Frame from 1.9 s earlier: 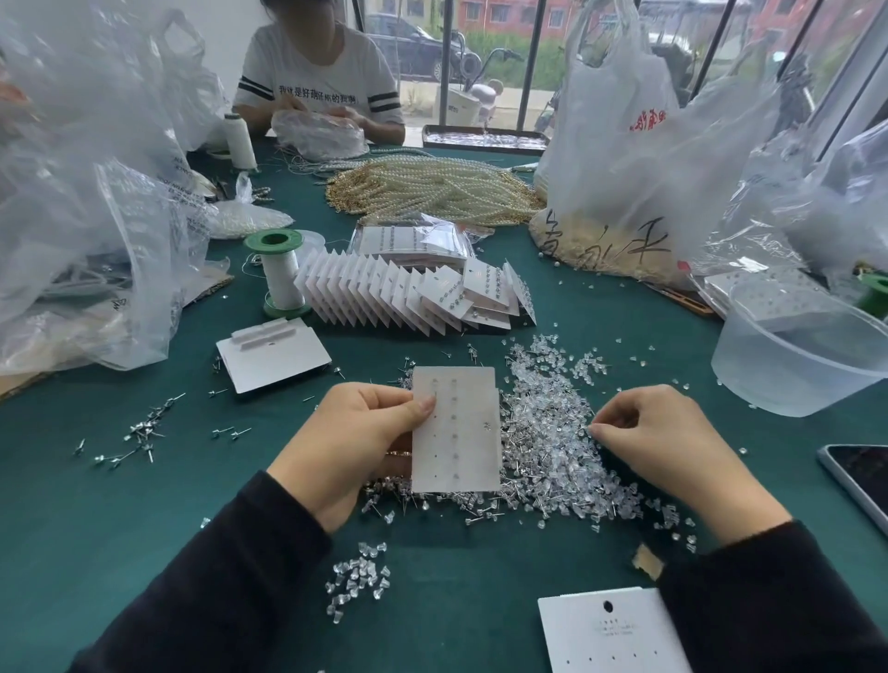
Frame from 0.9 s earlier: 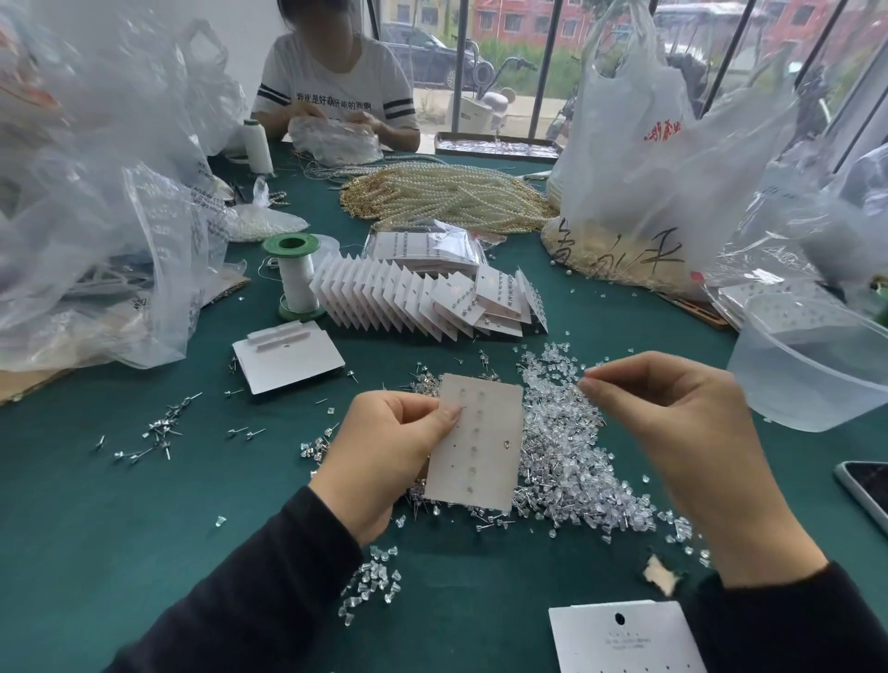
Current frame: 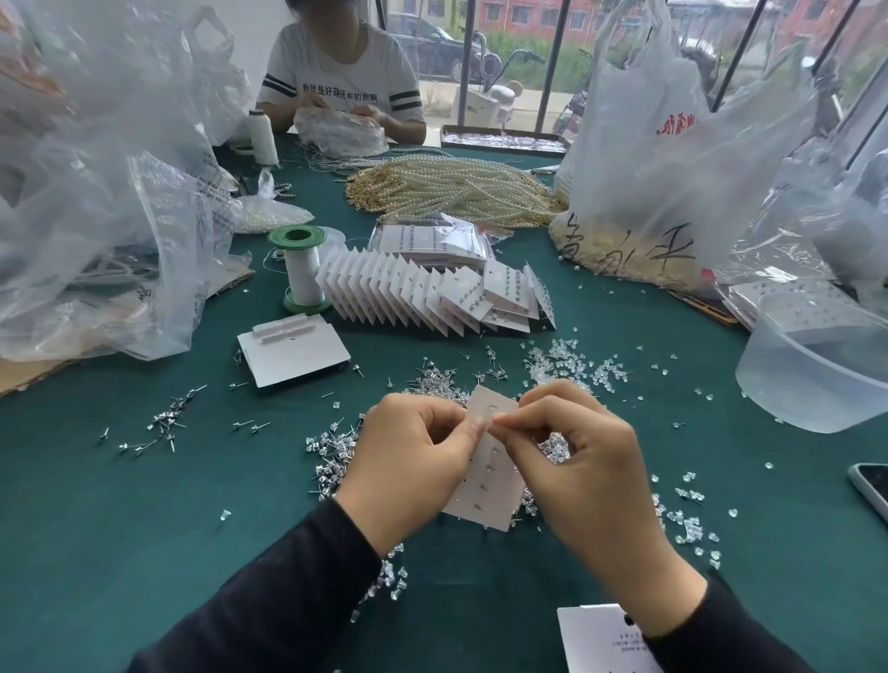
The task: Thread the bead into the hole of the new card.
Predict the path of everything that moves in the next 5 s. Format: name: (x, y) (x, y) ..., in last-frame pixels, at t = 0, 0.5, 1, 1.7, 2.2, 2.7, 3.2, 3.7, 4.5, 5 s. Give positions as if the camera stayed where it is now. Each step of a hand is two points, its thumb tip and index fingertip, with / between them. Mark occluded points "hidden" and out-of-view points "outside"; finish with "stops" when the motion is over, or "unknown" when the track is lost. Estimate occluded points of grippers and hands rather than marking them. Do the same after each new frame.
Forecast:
white earring display card: (488, 459) (487, 466) (493, 476) (490, 484) (482, 490) (496, 474) (552, 437) (552, 454) (529, 468) (518, 460)
left hand: (486, 412)/(477, 453) (484, 417)/(480, 453) (491, 421)/(497, 459) (486, 413)/(465, 465) (479, 418)/(462, 464) (509, 400)/(490, 459) (332, 410)/(338, 415) (504, 449)/(514, 437) (510, 447)/(506, 442) (500, 447)/(510, 461)
right hand: (488, 425)/(493, 428) (485, 434)/(490, 445) (497, 432)/(500, 435) (494, 435)/(492, 438) (485, 450)/(482, 457) (499, 431)/(496, 437) (553, 399)/(545, 398) (534, 418)/(487, 405) (505, 424)/(499, 433) (507, 415)/(507, 401)

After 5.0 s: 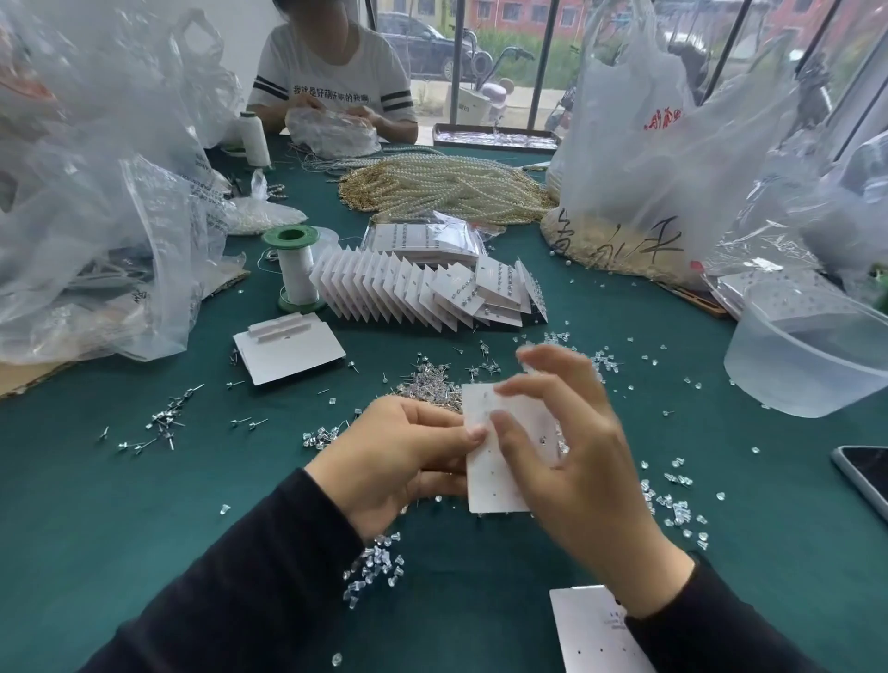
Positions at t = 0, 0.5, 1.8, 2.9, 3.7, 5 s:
white earring display card: (509, 448) (472, 419) (481, 438) (481, 443) (481, 441) (500, 434)
left hand: (491, 436)/(501, 449) (449, 412)/(456, 420) (464, 416)/(466, 442) (461, 419)/(453, 453) (467, 418)/(475, 442) (501, 411)/(509, 399)
right hand: (498, 405)/(498, 392) (616, 429)/(602, 439) (483, 428)/(480, 430) (478, 429)/(472, 432) (485, 427)/(484, 435) (501, 417)/(481, 404)

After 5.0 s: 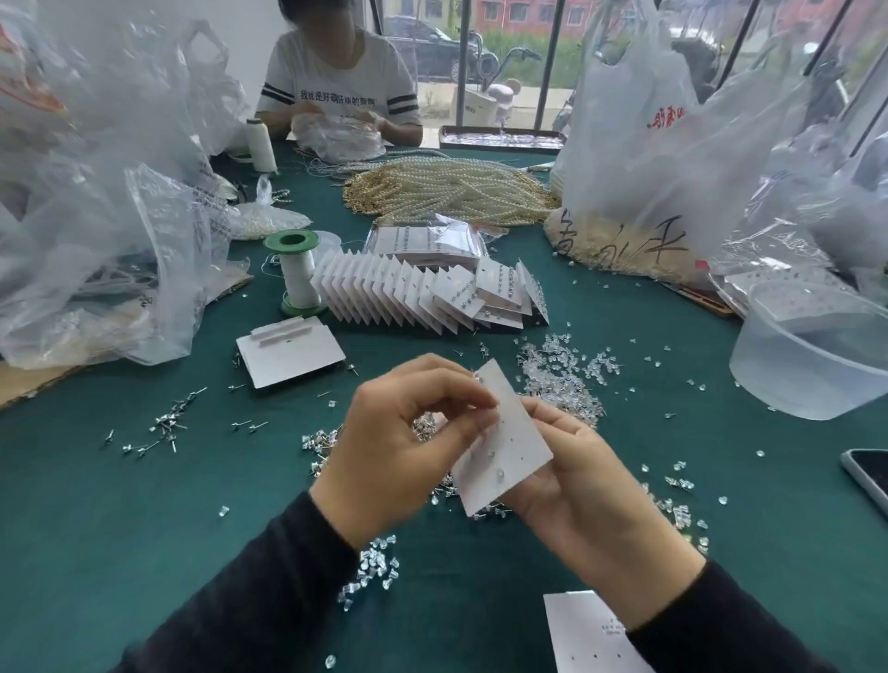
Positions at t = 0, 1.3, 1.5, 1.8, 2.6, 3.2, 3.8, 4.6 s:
white earring display card: (493, 437) (411, 375) (412, 377) (406, 377) (436, 412) (447, 426) (443, 428) (448, 438)
left hand: (494, 414)/(502, 402) (396, 369)/(394, 357) (396, 376)/(390, 364) (386, 372)/(386, 364) (422, 399)/(424, 399) (438, 411)/(440, 411) (433, 413)/(435, 411) (435, 424)/(440, 420)
right hand: (494, 420)/(475, 407) (645, 430)/(629, 406) (665, 465)/(645, 447) (405, 551)/(383, 509) (456, 396)/(453, 397) (445, 410)/(442, 407) (445, 410)/(437, 410) (443, 412)/(441, 403)

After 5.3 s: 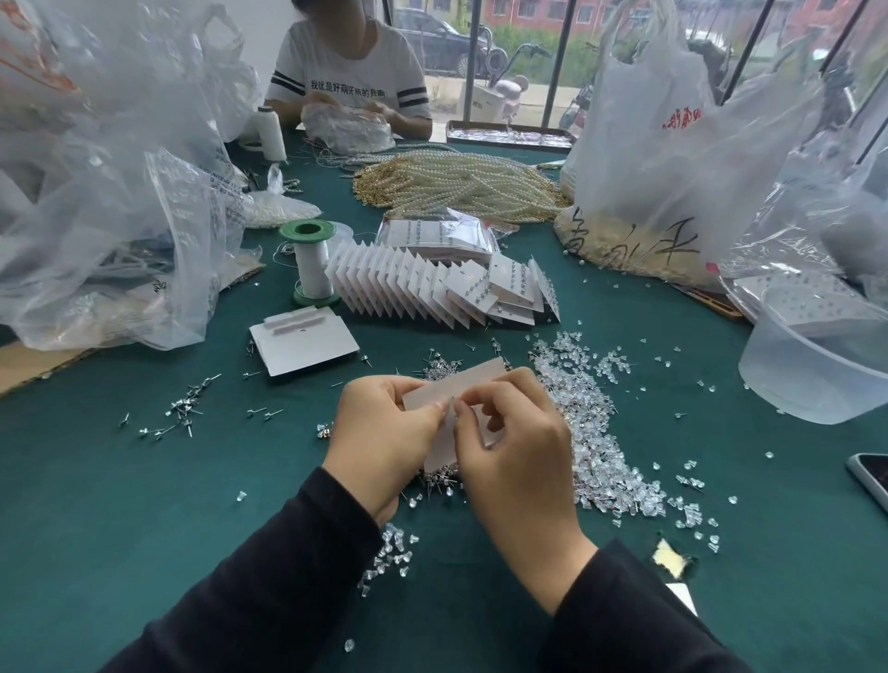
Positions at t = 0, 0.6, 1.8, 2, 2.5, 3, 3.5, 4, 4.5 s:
white earring display card: (458, 413) (473, 388) (482, 403) (510, 380) (507, 389) (507, 394) (495, 407) (491, 412) (501, 407)
left hand: (449, 395)/(452, 390) (462, 389)/(473, 385) (382, 655)/(382, 593) (363, 654)/(366, 654) (355, 438)/(352, 404) (365, 446)/(366, 445) (382, 495)/(375, 491) (381, 520)/(376, 512) (411, 455)/(402, 457)
right hand: (462, 402)/(460, 407) (475, 386)/(471, 390) (491, 382)/(491, 377) (504, 373)/(503, 375) (512, 373)/(512, 371) (506, 389)/(496, 381) (485, 399)/(477, 396) (481, 403)/(469, 393) (491, 409)/(469, 389)

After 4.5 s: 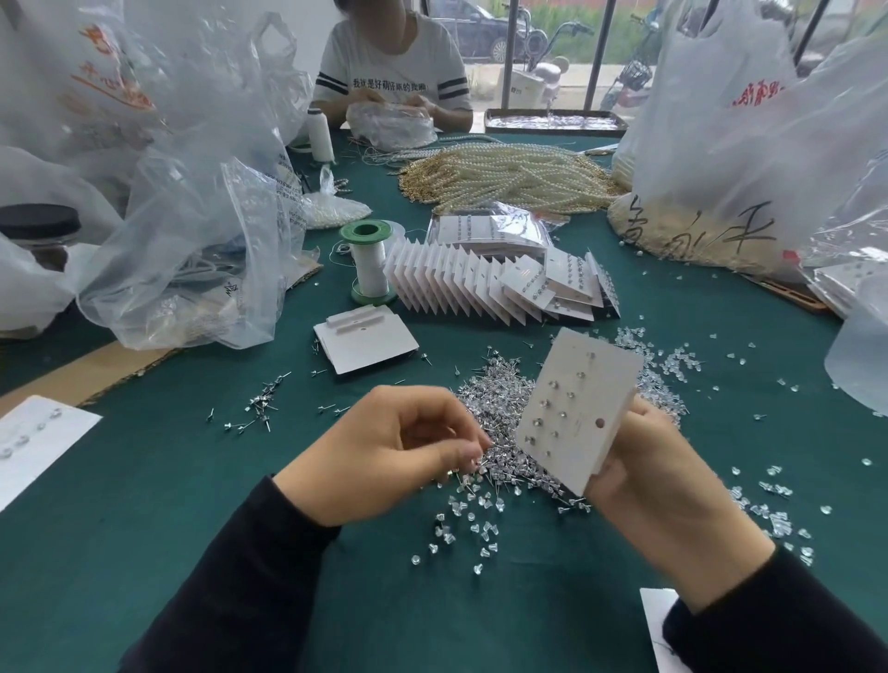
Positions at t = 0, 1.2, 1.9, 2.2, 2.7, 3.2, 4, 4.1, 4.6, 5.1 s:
white earring display card: (577, 409) (519, 454) (469, 418) (474, 424) (507, 448) (505, 446) (502, 453) (501, 455) (506, 449) (499, 457)
clear earring back: (477, 569) (477, 569) (476, 572) (466, 550) (509, 415) hidden hidden hidden hidden hidden
left hand: (486, 456)/(477, 457) (489, 410)/(504, 437) (427, 395)/(440, 416) (436, 393)/(441, 422) (475, 401)/(440, 447) (474, 398)/(441, 445) (480, 406)/(444, 456) (485, 410)/(451, 458) (484, 403)/(446, 452) (484, 413)/(456, 457)
right hand: (566, 412)/(543, 391) (509, 426)/(504, 434) (471, 561)/(455, 558) (476, 549)/(469, 550) (509, 422)/(510, 419) (498, 422)/(496, 418) (497, 433)/(493, 430) (496, 432)/(492, 429) (506, 429)/(505, 426) (495, 436)/(493, 437)

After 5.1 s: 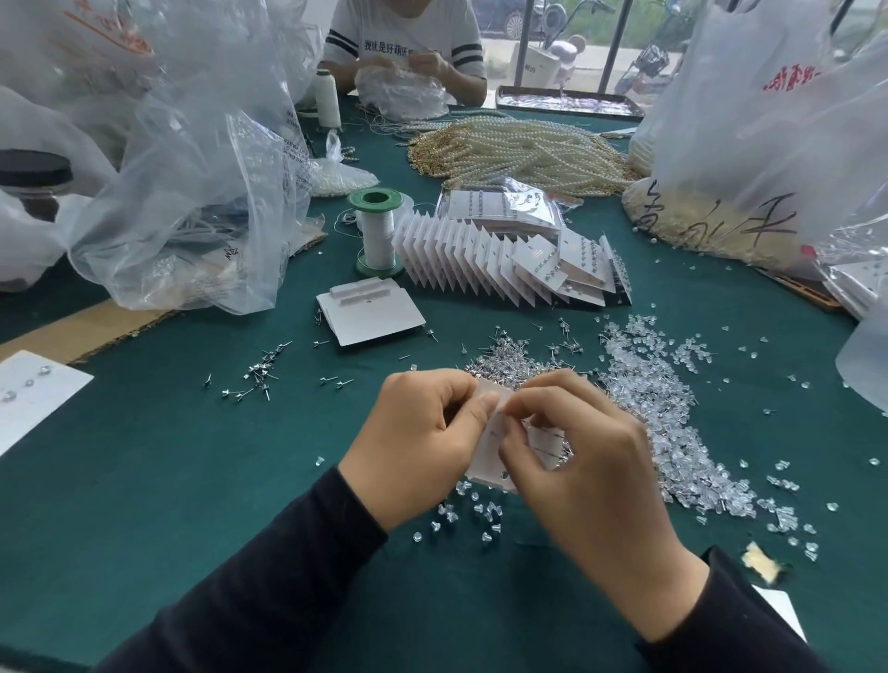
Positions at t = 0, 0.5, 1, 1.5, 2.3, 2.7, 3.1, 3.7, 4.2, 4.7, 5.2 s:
white earring display card: (509, 437) (565, 396) (555, 411) (555, 418) (572, 408) (525, 445) (501, 473) (489, 474) (500, 411) (492, 428) (471, 453)
silver rhinestone stud: hidden hidden hidden hidden hidden (491, 360) (507, 383) (510, 394) hidden hidden hidden
left hand: (496, 392)/(465, 435) (447, 503)/(446, 492) (462, 502)/(463, 498) (479, 540)/(477, 512) (487, 524)/(506, 514) (493, 387)/(489, 372) (505, 395)/(508, 379) (510, 406)/(509, 397) (520, 433)/(544, 374) (507, 412)/(542, 387) (491, 381)/(488, 412)
right hand: (506, 416)/(504, 417) (576, 373)/(575, 370) (569, 392)/(551, 386) (560, 399)/(536, 389) (616, 399)/(548, 376) (528, 425)/(496, 398) (500, 441)/(474, 421) (482, 451)/(485, 435) (521, 405)/(511, 394) (537, 396)/(530, 418) (515, 406)/(519, 425)

